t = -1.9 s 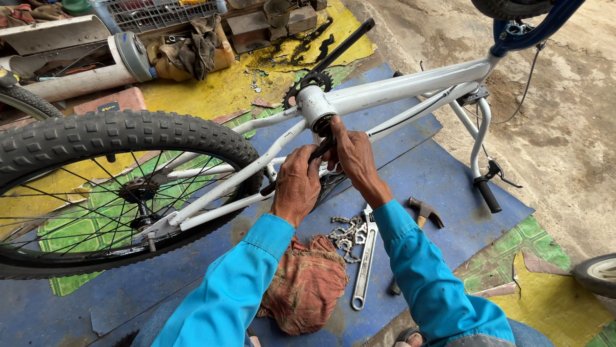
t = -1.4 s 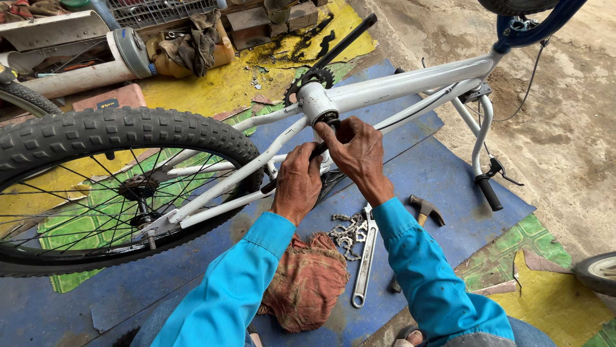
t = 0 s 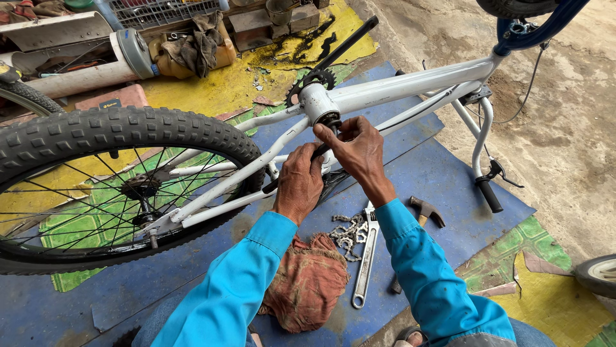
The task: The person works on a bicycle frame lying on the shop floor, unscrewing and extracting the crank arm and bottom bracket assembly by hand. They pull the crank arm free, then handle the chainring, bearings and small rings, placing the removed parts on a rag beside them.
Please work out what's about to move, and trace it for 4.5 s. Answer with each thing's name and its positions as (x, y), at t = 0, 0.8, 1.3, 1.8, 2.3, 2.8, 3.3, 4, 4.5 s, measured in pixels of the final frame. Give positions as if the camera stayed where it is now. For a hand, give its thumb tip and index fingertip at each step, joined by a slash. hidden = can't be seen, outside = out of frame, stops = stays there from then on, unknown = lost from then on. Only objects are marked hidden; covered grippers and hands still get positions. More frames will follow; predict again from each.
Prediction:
left hand: (320, 159)/(320, 149) (320, 158)/(320, 150) (320, 158)/(320, 148) (321, 158)/(318, 129) (322, 158)/(319, 127) (322, 158)/(321, 128) (323, 158)/(321, 126) (323, 158)/(321, 128) (322, 158)/(312, 135)
right hand: (319, 129)/(341, 133) (329, 124)/(336, 137) (345, 115)/(329, 146) (344, 115)/(330, 142) (342, 115)/(331, 140) (345, 115)/(334, 141) (334, 121)/(337, 138) (331, 123)/(338, 134) (315, 134)/(343, 131)

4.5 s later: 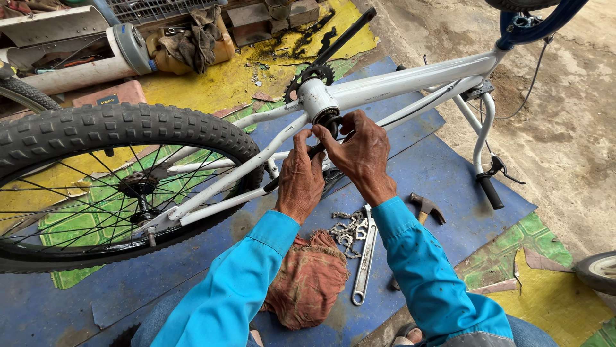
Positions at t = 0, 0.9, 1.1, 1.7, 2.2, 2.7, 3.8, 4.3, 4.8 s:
black one-piece crank with chainring: (320, 147) (327, 140) (331, 136) (323, 145) (325, 141) (319, 144) (319, 145) (324, 142) (325, 142)
left hand: (322, 155)/(312, 132) (321, 154)/(315, 133) (322, 154)/(313, 136) (321, 154)/(310, 138) (320, 152)/(310, 143) (321, 151)/(310, 148) stops
right hand: (315, 130)/(343, 127) (340, 112)/(336, 134) (312, 135)/(347, 124) (323, 122)/(342, 123) (339, 116)/(331, 129) (319, 125)/(343, 124) (320, 126)/(344, 125) (336, 117)/(331, 134) (336, 117)/(341, 129)

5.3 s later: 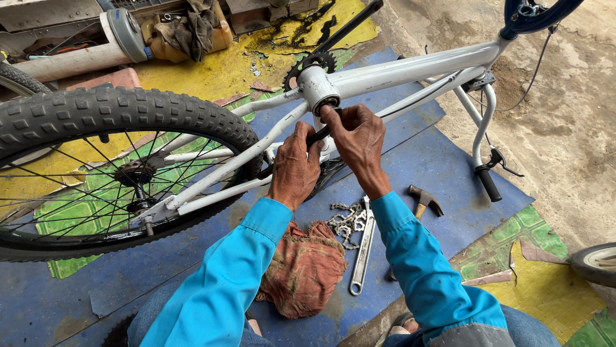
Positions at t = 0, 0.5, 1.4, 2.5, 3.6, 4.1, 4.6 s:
left hand: (321, 141)/(311, 140) (321, 142)/(312, 138) (320, 142)/(311, 139) (319, 144)/(311, 138) (321, 142)/(311, 127) stops
right hand: (326, 110)/(338, 121) (350, 102)/(331, 126) (343, 101)/(334, 115) (350, 100)/(335, 122) (334, 108)/(336, 122) (343, 104)/(328, 125) (335, 106)/(336, 125)

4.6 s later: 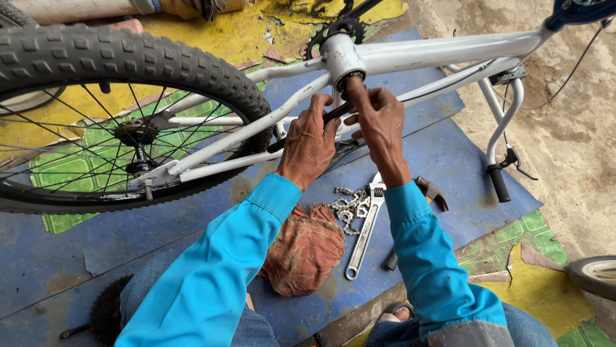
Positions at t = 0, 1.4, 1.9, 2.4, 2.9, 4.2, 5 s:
small dark metal ring: hidden hidden (354, 88) (353, 92) (347, 106) hidden hidden
left hand: (337, 121)/(329, 105) (336, 121)/(330, 102) (336, 121)/(331, 102) (336, 119)/(331, 99) (330, 130)/(327, 103) (329, 129)/(329, 116) (330, 130)/(325, 122)
right hand: (358, 82)/(355, 103) (351, 85)/(355, 103) (373, 80)/(352, 106) (367, 86)/(349, 105) (358, 109)/(340, 116) (323, 141)/(321, 124) (301, 163)/(308, 157)

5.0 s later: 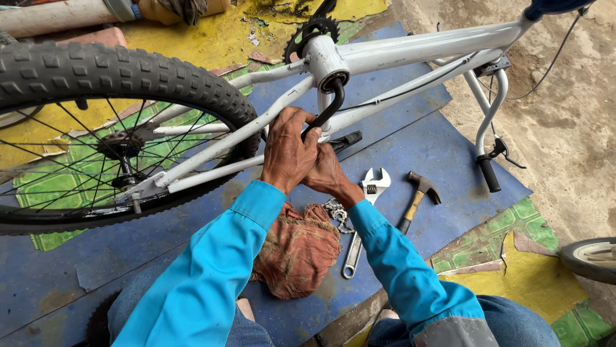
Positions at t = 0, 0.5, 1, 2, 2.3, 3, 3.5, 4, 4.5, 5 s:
black one-piece crank with chainring: (333, 106) (334, 105) (333, 105) (333, 104) (333, 105) (333, 105) (330, 102) (330, 102) (330, 99) (322, 98)
right hand: (291, 166)/(298, 159) (286, 247)/(294, 236) (295, 246)/(296, 234) (327, 161)/(327, 161) (342, 123)/(341, 128) (358, 146)/(358, 151) (359, 146)/(359, 150) (355, 144)/(355, 149) (353, 143)/(353, 148) (350, 145)/(349, 150)

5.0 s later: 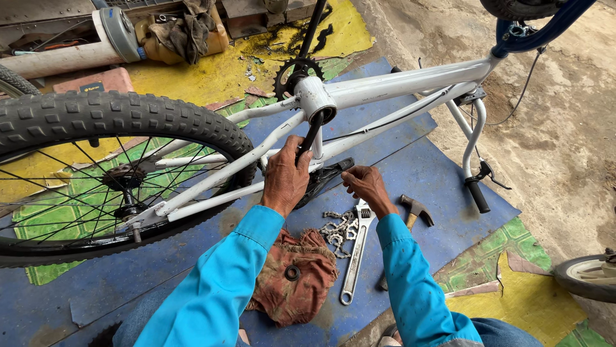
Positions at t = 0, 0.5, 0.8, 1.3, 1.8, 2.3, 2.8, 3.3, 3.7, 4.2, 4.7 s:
left hand: (310, 153)/(306, 147) (312, 153)/(307, 146) (313, 154)/(308, 145) (313, 154)/(308, 146) (313, 155)/(309, 147) (315, 154)/(310, 145) (318, 154)/(312, 146) (319, 155)/(312, 147) (319, 157)/(309, 146) (283, 60)/(263, 53) (301, 63)/(292, 67)
right hand: (342, 171)/(342, 176) (327, 171)/(330, 172) (310, 186)/(309, 177) (304, 192)/(303, 181) (303, 187)/(303, 181) (303, 188)/(308, 186) (306, 186)/(317, 189) (307, 188)/(313, 193) (307, 189)/(315, 193) (298, 184)/(303, 190) (303, 183)/(306, 187)

